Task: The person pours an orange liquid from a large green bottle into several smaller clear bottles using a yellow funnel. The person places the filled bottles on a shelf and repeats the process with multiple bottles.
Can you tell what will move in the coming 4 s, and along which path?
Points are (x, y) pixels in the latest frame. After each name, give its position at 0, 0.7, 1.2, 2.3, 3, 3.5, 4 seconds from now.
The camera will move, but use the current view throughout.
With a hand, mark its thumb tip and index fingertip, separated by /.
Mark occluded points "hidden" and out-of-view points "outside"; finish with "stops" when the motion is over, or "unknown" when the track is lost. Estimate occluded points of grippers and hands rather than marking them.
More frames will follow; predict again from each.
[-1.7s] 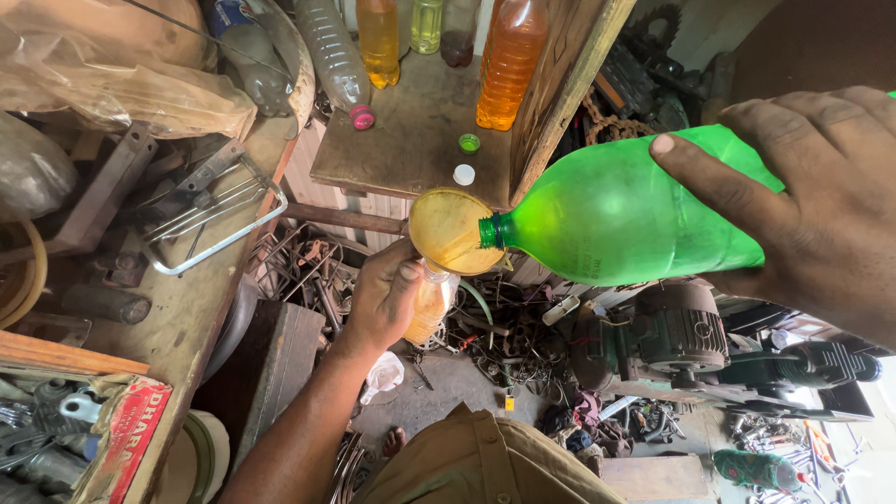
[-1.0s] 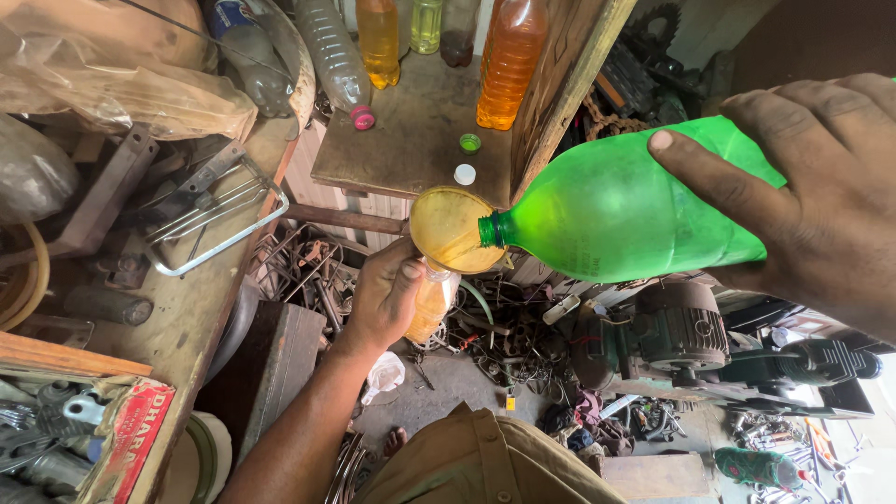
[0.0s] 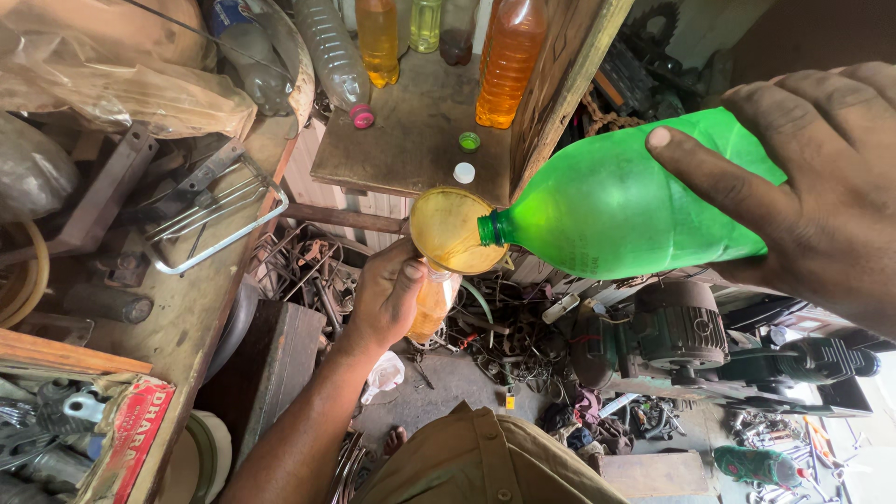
large green plastic bottle: (651, 196) (653, 194) (654, 193) (652, 189) (607, 211) (587, 286) (567, 297)
yellow funnel: (454, 230) (454, 229) (454, 228) (455, 225) (414, 118) outside outside
ribbed clear square bottle: (430, 307) (432, 306) (432, 305) (432, 301) (410, 232) (390, 99) (385, 91)
left hand: (418, 265)/(445, 255) (419, 264)/(445, 255) (419, 263)/(447, 255) (422, 260)/(453, 249) (387, 165)/(416, 163) (359, 1)/(395, 6) (430, 93)/(343, 5)
right hand: (692, 270)/(651, 136) (700, 269)/(650, 138) (700, 265)/(655, 133) (695, 265)/(652, 128) (599, 293)/(680, 147) (559, 338)/(631, 252) (542, 343)/(603, 264)

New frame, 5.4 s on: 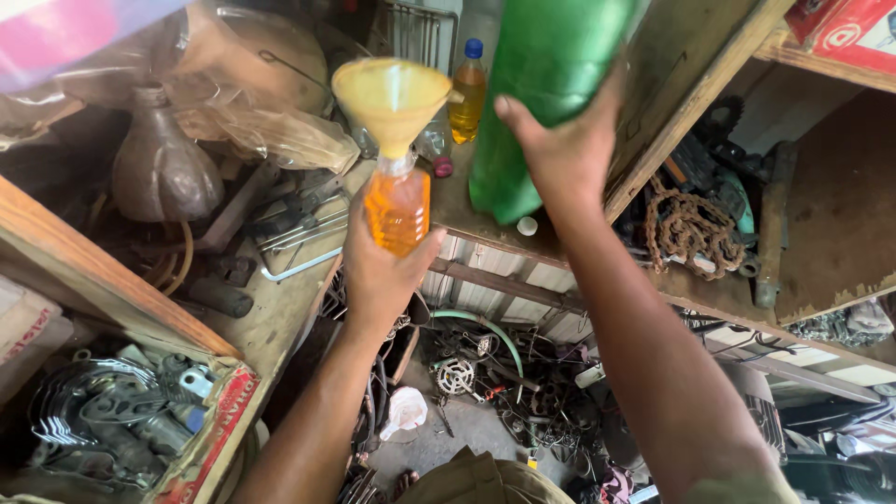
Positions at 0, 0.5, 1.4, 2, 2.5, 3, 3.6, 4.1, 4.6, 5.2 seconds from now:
large green plastic bottle: (543, 84) (514, 72) (515, 109) stops
yellow funnel: (392, 102) (375, 138) (473, 76) (507, 81) (497, 84) (483, 157) (456, 201) stops
ribbed clear square bottle: (398, 206) (376, 234) (454, 180) (481, 167) (472, 176) (425, 194) (438, 212) (461, 260) (478, 294) (536, 278)
white bottle cap: (526, 225) (526, 225) (526, 225) (526, 225) (526, 225) hidden hidden (477, 213) (522, 222) (577, 234)
left hand: (441, 232)/(388, 173) (423, 260)/(369, 203) (495, 201)/(439, 153) (516, 191)/(451, 138) (507, 197)/(443, 145) (465, 214)/(407, 167) (469, 238)/(427, 191) (489, 283)/(448, 234) (501, 328)/(484, 263) (537, 268)/(501, 198)
right hand: (499, 108)/(621, 44) (481, 79)/(585, 30) (510, 123)/(527, 64) (565, 80)/(574, 71) (550, 86)/(550, 75) (512, 156)/(507, 174) (506, 232)/(526, 222) (484, 222)/(473, 156) (493, 278)/(466, 243) (547, 246)/(558, 215)

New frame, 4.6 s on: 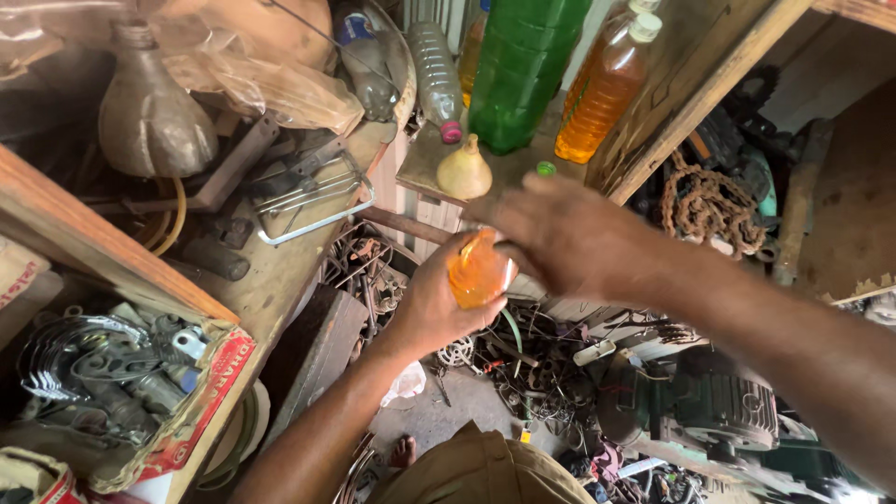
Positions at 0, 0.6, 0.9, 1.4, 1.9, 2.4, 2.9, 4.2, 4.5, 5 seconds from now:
large green plastic bottle: (524, 66) (524, 66) outside outside outside outside outside outside stops
ribbed clear square bottle: (480, 267) (540, 253) (594, 164) (605, 48) (551, 64) (578, 14) stops
white bottle cap: (530, 192) (589, 207) (658, 87) (628, 35) (608, 1) outside stops
small blue-capped bottle of orange liquid: (472, 56) (472, 56) (472, 56) (472, 56) (472, 56) (472, 56) (522, 74) (558, 82) stops
left hand: (503, 303)/(488, 235) (543, 243)/(509, 167) (585, 3)/outside outside outside outside outside (431, 258)/(420, 250) (383, 262)/(372, 250) (428, 306)/(401, 272)
right hand: (496, 251)/(470, 213) (556, 219)/(569, 186) (613, 107)/(652, 77) outside outside outside (551, 22)/(552, 9) outside outside (463, 116)/(488, 79)

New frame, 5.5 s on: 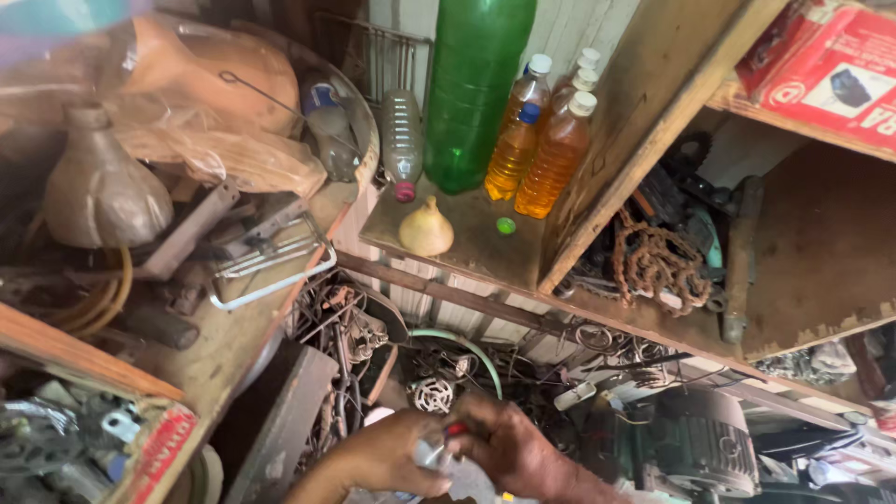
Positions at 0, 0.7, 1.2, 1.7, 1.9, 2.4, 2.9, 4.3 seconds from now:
large green plastic bottle: (473, 84) (473, 84) (473, 84) (473, 84) (473, 84) (473, 84) (473, 84) (598, 321)
yellow funnel: (426, 228) (426, 228) (426, 228) (416, 232) (409, 214) (470, 282) (404, 286) (408, 276)
small clear bottle with blue label: (427, 455) (426, 486) (385, 426) (386, 383) (389, 353) (419, 337) (376, 335) (401, 365)
red bottle cap: (455, 428) (462, 437) hidden hidden hidden (483, 249) stops
left hand: (442, 487)/(451, 456) (449, 497)/(464, 430) (415, 424)/(423, 378) (415, 382)/(417, 347) (418, 359)/(417, 315) (449, 345)/(443, 297) (394, 331)/(395, 305) (397, 333)/(426, 317)
right hand: (441, 448)/(449, 433) (464, 459)/(453, 435) (468, 321)/(471, 304) (409, 221)/(437, 192) (429, 215)/(451, 204) (493, 314)/(496, 297) (418, 346)/(425, 313) (583, 403)/(637, 239)

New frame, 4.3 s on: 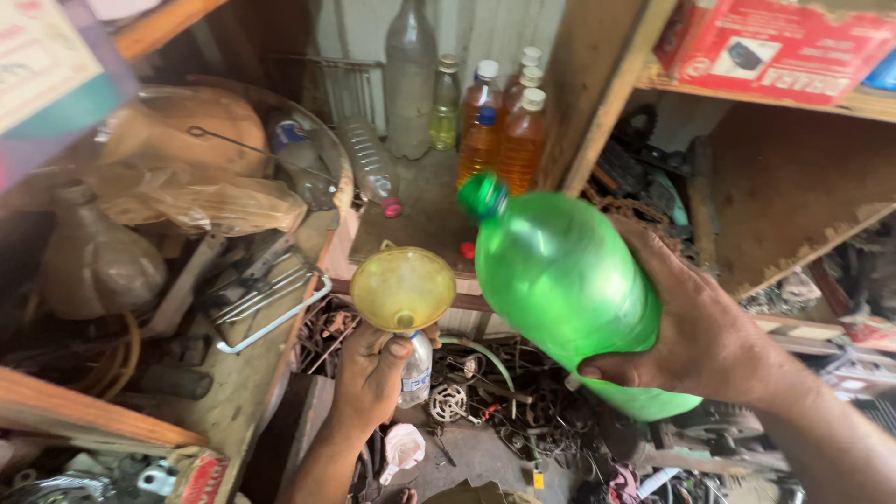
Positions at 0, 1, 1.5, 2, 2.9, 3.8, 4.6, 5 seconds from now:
large green plastic bottle: (581, 294) (704, 304) (691, 286) (689, 269) (672, 243) (471, 233) (479, 235) (486, 216)
yellow funnel: (403, 288) (472, 312) (469, 315) (478, 320) (484, 326) (439, 301) (443, 299) (442, 286)
small clear bottle with blue label: (413, 371) (448, 379) (443, 377) (453, 380) (461, 386) (435, 363) stops
left hand: (404, 342)/(427, 323) (423, 340)/(467, 319) (426, 341)/(460, 340) (436, 347)/(472, 352) (446, 353)/(480, 358) (456, 326)/(460, 323) (458, 321)/(466, 315) (450, 322)/(459, 321)
right hand: (583, 371)/(602, 214) (696, 380)/(664, 244) (687, 363)/(638, 245) (699, 356)/(623, 245) (675, 303)/(560, 274) (584, 216)/(406, 230) (625, 199)/(427, 229) (651, 135)/(443, 192)

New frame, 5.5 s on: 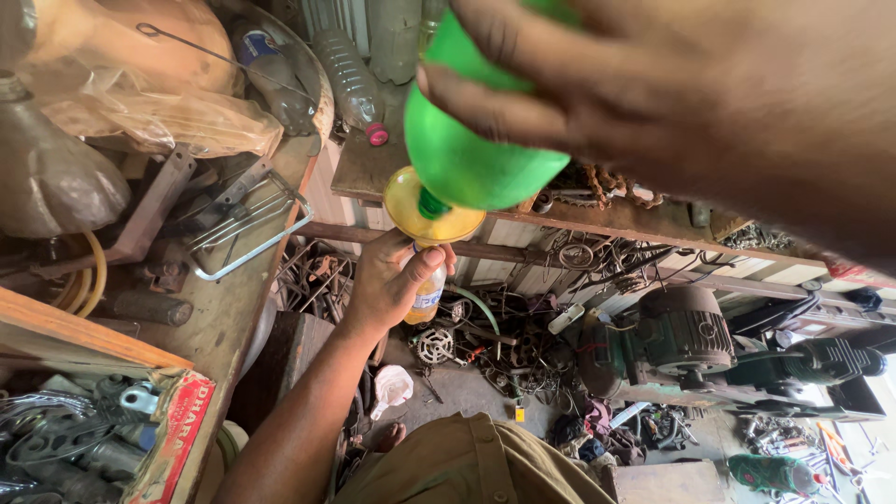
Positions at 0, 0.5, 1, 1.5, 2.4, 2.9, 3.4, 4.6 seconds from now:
large green plastic bottle: (493, 105) (524, 89) (563, 85) (621, 100) (379, 430) (390, 454) (387, 465) (364, 456)
yellow funnel: (427, 213) (426, 213) (426, 216) (434, 213) (476, 222) (487, 259) (497, 248) (384, 160)
small clear bottle with blue label: (426, 294) (424, 298) (425, 303) (426, 301) (453, 290) (457, 313) (458, 300) (398, 302)
left hand: (439, 252)/(449, 250) (437, 257)/(448, 251) (438, 261)/(448, 256) (438, 262)/(447, 258) (468, 266)/(473, 258) (476, 301)/(481, 280) (488, 317)/(482, 291) (437, 311)/(419, 278)
right hand: (684, 0)/(449, 76) (610, 116)/(443, 77) (604, 136)/(456, 87) (635, 150)/(521, 90) (429, 478)/(390, 375) (525, 308)/(527, 259) (527, 286)/(526, 264) (410, 152)/(402, 168)

